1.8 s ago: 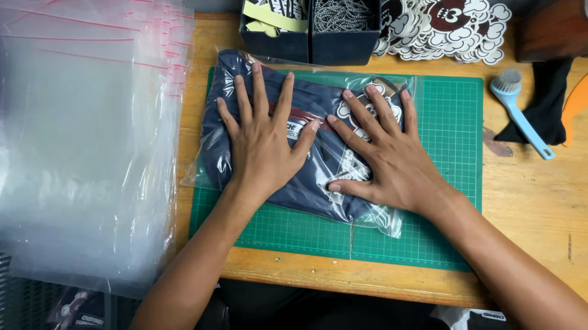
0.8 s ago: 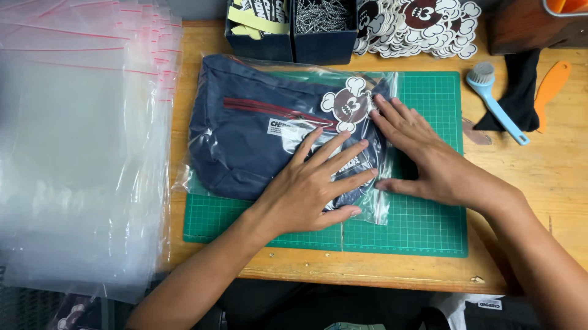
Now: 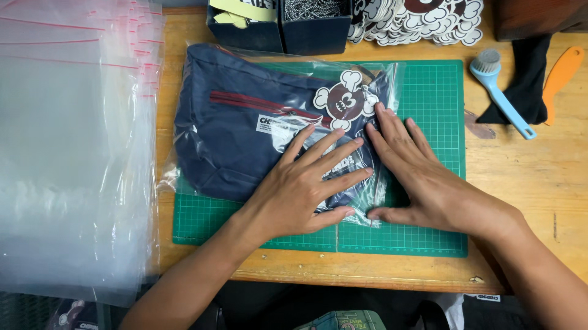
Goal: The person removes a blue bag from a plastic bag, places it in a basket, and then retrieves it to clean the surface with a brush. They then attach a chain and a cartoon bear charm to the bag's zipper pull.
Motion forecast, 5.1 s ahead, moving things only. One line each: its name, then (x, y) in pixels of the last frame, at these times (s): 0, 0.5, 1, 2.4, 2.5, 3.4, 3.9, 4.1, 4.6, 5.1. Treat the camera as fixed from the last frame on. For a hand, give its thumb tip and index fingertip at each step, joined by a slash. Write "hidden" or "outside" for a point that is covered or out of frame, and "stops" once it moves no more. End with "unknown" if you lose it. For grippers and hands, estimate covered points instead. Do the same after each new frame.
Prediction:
navy bag sealed in clear plastic: (283, 133) (283, 133) (283, 133) (282, 150) (300, 154) (321, 162) (338, 156) (333, 170) stops
black cloth: (524, 87) (524, 87) (524, 87) (524, 87) (524, 87) (524, 87) (563, 53) (520, 57) (331, 121) (325, 135)
left hand: (354, 209)/(369, 173) (354, 211)/(369, 173) (355, 213)/(370, 173) (194, 110)/(181, 79) (208, 118)/(217, 120) (222, 111)/(217, 125) (221, 109)/(221, 111) (250, 108)/(241, 94) (323, 114)/(313, 115) (298, 134)/(278, 110)
right hand: (367, 214)/(363, 125) (365, 229)/(363, 127) (366, 210)/(362, 125) (400, 149)/(420, 85) (400, 143)/(403, 100) (548, 84)/(541, 68) outside (515, 60)/(547, 57) (357, 108)/(366, 91) (371, 145)/(375, 109)

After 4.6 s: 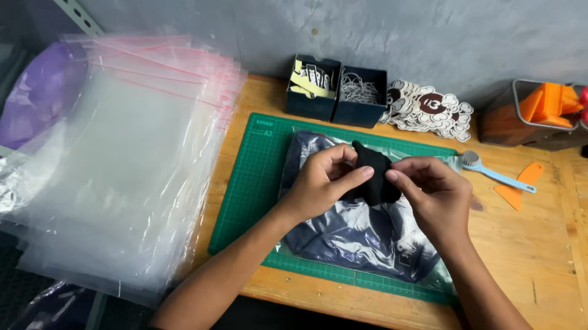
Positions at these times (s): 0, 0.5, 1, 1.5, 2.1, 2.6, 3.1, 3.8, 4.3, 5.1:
navy bag sealed in clear plastic: (363, 213) (363, 213) (366, 206) (366, 198) (362, 198) (372, 192) (378, 196) (380, 202) (376, 201) (362, 204)
black cloth: (375, 176) (376, 182) (331, 201) (298, 167) (307, 187) (364, 158) (379, 188) (440, 159) (429, 183) (296, 163)
left hand: (369, 171)/(360, 171) (358, 178)/(347, 160) (310, 146)/(296, 125) (290, 150)/(288, 148) (292, 147)/(287, 146) (363, 180)/(339, 133) (359, 185)/(361, 147) (379, 246)/(394, 176) (375, 242)/(380, 162) (276, 110)/(295, 101)
right hand: (389, 173)/(397, 163) (400, 199)/(405, 175) (320, 250)/(312, 199) (281, 192)/(290, 147) (290, 220)/(305, 168) (350, 193)/(360, 147) (357, 217)/(378, 174) (401, 189)/(412, 153) (386, 205)/(416, 175) (282, 208)/(286, 159)

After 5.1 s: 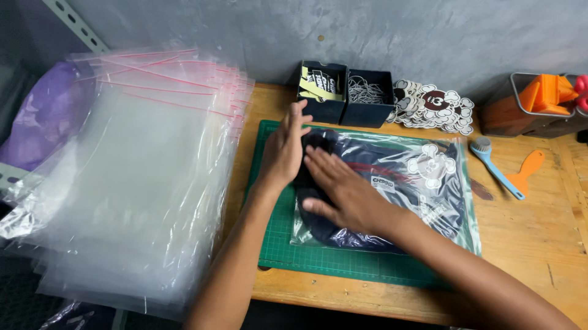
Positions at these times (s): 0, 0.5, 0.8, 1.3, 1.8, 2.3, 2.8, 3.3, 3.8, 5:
navy bag sealed in clear plastic: (381, 192) (381, 192) (381, 192) (388, 198) (393, 196) (450, 154) (386, 203) (395, 207) (388, 216) (403, 196)
black cloth: (315, 160) (299, 232) (317, 233) (309, 160) (317, 156) (575, 63) (495, 163) (318, 155) (321, 254) (379, 185)
left hand: (293, 110)/(307, 101) (279, 104)/(297, 99) (268, 99)/(295, 100) (249, 99)/(283, 99) (243, 99)/(276, 99) (275, 101)/(293, 96) (309, 140)/(308, 144) (301, 146)/(304, 147) (312, 139)/(309, 153) (360, 193)/(372, 154)
right hand: (304, 206)/(303, 158) (310, 254)/(293, 241) (321, 216)/(314, 212) (307, 188)/(300, 169) (306, 181)/(307, 158) (587, 122)/outside (510, 169)/(531, 137) (297, 177)/(304, 142) (327, 318)/(314, 264) (354, 223)/(368, 186)

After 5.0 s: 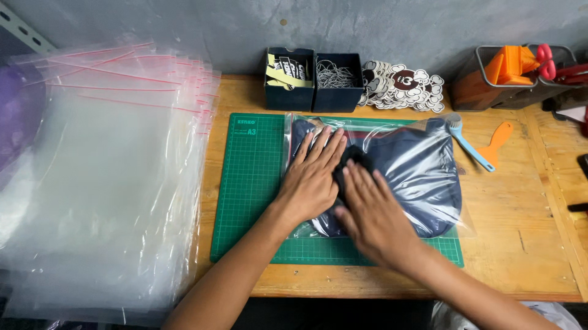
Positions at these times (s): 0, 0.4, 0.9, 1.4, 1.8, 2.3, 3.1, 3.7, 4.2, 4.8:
navy bag sealed in clear plastic: (377, 179) (378, 180) (352, 179) (341, 188) (339, 187) (339, 187) (381, 176) (343, 152) (366, 160) (372, 163)
black cloth: (354, 170) (422, 179) (412, 154) (388, 145) (408, 162) (411, 169) (409, 133) (410, 127) stops
left hand: (335, 179)/(344, 139) (380, 221)/(383, 158) (369, 209)/(347, 156) (383, 206)/(380, 165) (383, 200)/(377, 156) (382, 207)/(381, 160) (432, 211)/(426, 206) (200, 84)/(282, 72) (301, 157)/(298, 153) (310, 151)/(311, 144)
right hand: (331, 210)/(343, 172) (395, 212)/(414, 171) (399, 185)/(411, 150) (381, 171)/(379, 136) (401, 187)/(411, 149) (408, 192)/(410, 156) (460, 133)/(450, 127) (429, 147)/(400, 158) (427, 154)/(423, 139) (435, 149)/(434, 141)

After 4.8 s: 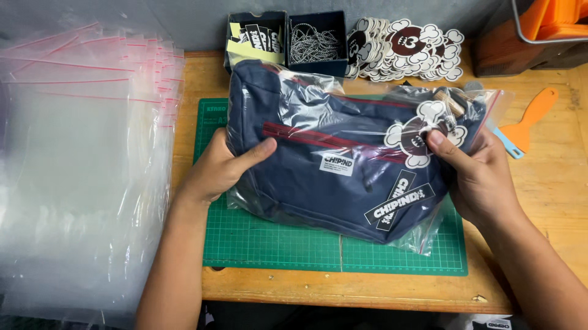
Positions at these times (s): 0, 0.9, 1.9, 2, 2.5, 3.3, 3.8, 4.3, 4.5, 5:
navy bag sealed in clear plastic: (349, 156) (326, 171) (339, 164) (301, 165) (74, 303) outside outside outside outside hidden
left hand: (273, 144)/(280, 133) (282, 138)/(266, 133) (257, 132)/(253, 139) (212, 147)/(212, 159) outside outside outside outside outside outside
right hand: (431, 135)/(433, 123) (381, 150)/(404, 138) (412, 124)/(423, 134) unknown

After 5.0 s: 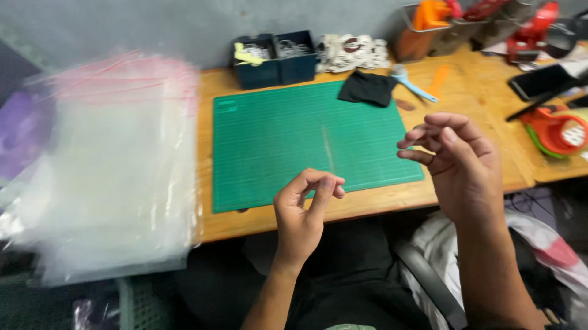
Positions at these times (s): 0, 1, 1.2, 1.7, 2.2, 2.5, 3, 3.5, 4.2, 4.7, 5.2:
light blue brush: (413, 86) (413, 86) (413, 86) (413, 86) (413, 86) (413, 86) (413, 86) (413, 86) (413, 86) (415, 91) (395, 59)
navy bag with tan strap: hidden outside outside outside outside outside (325, 119) (310, 131) (310, 135) (312, 133) (315, 127)
left hand: (330, 178)/(341, 186) (535, 291)/(526, 282) (525, 323)/(514, 310) outside/(528, 312) outside/(578, 264) (495, 143)/(469, 136) (284, 86)/(273, 94) (278, 112)/(268, 116) (250, 109)/(237, 115) (243, 112)/(233, 109) (247, 103)/(241, 102)
right hand: (444, 135)/(429, 123) (573, 296)/(569, 295) outside/(558, 327) outside outside outside (370, 70)/(366, 81) (356, 92)/(348, 95) (401, 79)/(404, 78) (415, 98)/(410, 80) (409, 66)/(388, 52)

